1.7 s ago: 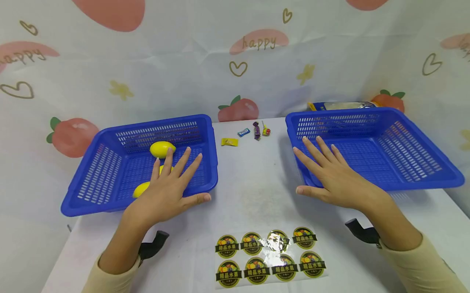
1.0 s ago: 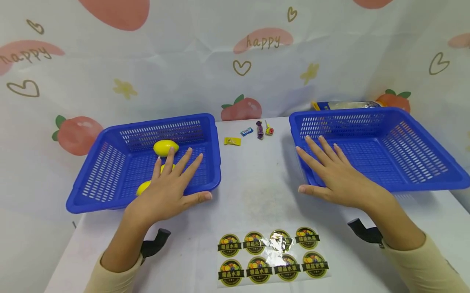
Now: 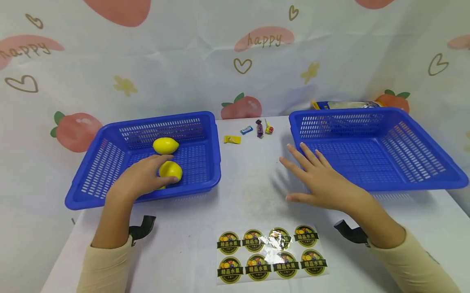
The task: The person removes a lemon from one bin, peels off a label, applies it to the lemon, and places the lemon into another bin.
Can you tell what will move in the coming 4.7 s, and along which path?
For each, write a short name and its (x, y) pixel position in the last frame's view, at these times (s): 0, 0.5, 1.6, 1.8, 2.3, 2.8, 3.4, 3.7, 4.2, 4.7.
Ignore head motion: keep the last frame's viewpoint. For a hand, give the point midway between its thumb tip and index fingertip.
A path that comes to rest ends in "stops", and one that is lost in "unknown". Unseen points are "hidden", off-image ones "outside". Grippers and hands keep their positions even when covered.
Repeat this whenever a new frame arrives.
yellow lemon: (170, 172) (173, 172) (170, 175) (170, 172) (174, 164) (182, 157) (200, 158) (221, 174) (249, 199) (240, 197)
left hand: (173, 169) (176, 172) (175, 178) (174, 176) (180, 169) (189, 165) (207, 168) (229, 186) (256, 210) (248, 207)

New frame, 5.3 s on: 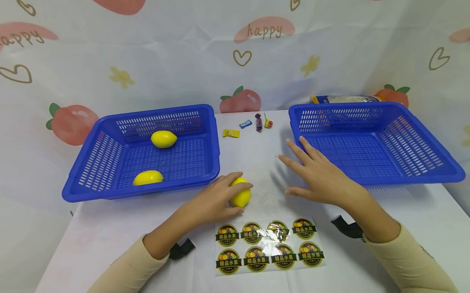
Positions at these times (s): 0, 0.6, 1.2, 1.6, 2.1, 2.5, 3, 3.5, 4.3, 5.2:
round black and gold fruit sticker: (227, 235) (227, 235) (227, 235) (227, 235) (227, 235) (227, 235) (229, 234) (228, 237) (228, 214) (231, 198)
left hand: (246, 200) (245, 198) (239, 196) (227, 226) (227, 242) (229, 242) (227, 234) (228, 235) (228, 214) (227, 199)

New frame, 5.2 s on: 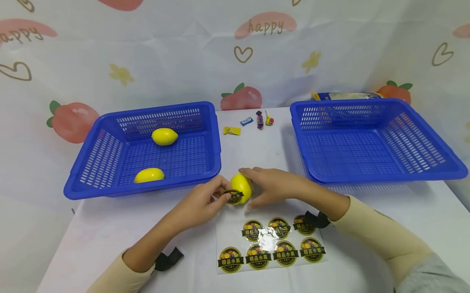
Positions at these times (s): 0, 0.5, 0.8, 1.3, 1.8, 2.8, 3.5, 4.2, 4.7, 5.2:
yellow lemon: (240, 188) (241, 189) (243, 192) (244, 197) stops
round black and gold fruit sticker: (233, 196) (234, 191) (235, 190) (237, 192) (237, 192) (239, 193) (243, 195) (244, 197) (246, 197) (245, 193)
left hand: (228, 197) (229, 194) (231, 192) (237, 191) (238, 192) (233, 190) (235, 194) (239, 196) (237, 198) (235, 197)
right hand: (241, 190) (236, 193) (239, 196) (240, 201) (239, 202) (240, 202) (242, 201) (242, 193) (246, 195) (247, 189)

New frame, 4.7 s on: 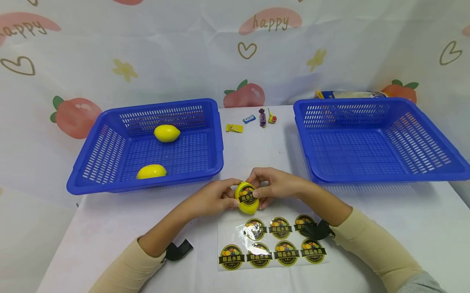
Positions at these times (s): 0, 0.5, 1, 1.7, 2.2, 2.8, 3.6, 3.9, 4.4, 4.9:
yellow lemon: (247, 199) (248, 197) (244, 196) (238, 194) (238, 195) (241, 196) (244, 187) (264, 154) (307, 122) (319, 128)
round black and gold fruit sticker: (248, 195) (247, 191) (244, 188) (235, 186) (235, 186) (239, 189) (243, 182) (265, 147) (308, 115) (317, 123)
left hand: (239, 196) (237, 195) (232, 191) (218, 171) (214, 171) stops
right hand: (248, 193) (249, 187) (244, 196) (236, 195) (229, 193) (232, 194) (236, 184) (258, 150) (301, 117) (311, 125)

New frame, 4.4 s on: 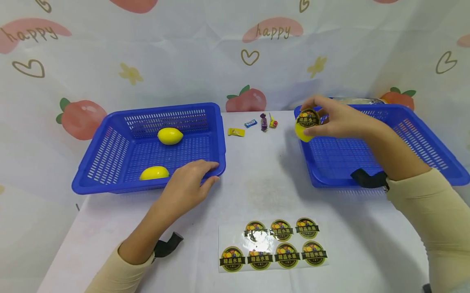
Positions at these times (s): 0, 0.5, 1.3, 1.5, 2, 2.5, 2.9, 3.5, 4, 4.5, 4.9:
yellow lemon: (307, 125) (319, 132) (313, 137) stops
round black and gold fruit sticker: (308, 119) (317, 127) (311, 132) stops
left hand: (216, 174) (216, 173) (216, 173) (216, 174) (216, 174) (216, 174) (216, 175) (216, 174) (215, 173) (162, 153) (155, 162)
right hand: (302, 121) (311, 129) (305, 136) (306, 137) (306, 133) (310, 133) (304, 144) (300, 173) (300, 176) (299, 179) (299, 180)

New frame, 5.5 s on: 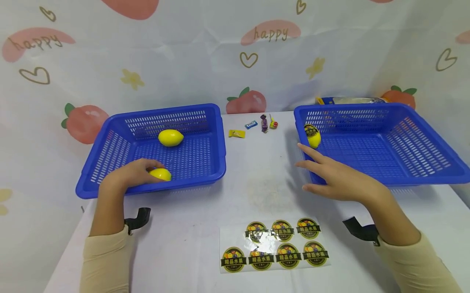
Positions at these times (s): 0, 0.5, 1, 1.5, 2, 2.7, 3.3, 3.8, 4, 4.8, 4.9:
yellow lemon: (158, 176) (158, 169) (162, 160) (173, 157) (204, 169) (241, 196) (239, 194) (246, 196) (251, 195) (259, 189) (259, 189)
left hand: (162, 176) (164, 169) (167, 160) (178, 155) (206, 167) (249, 188) (245, 196) (245, 197) (246, 196) stops

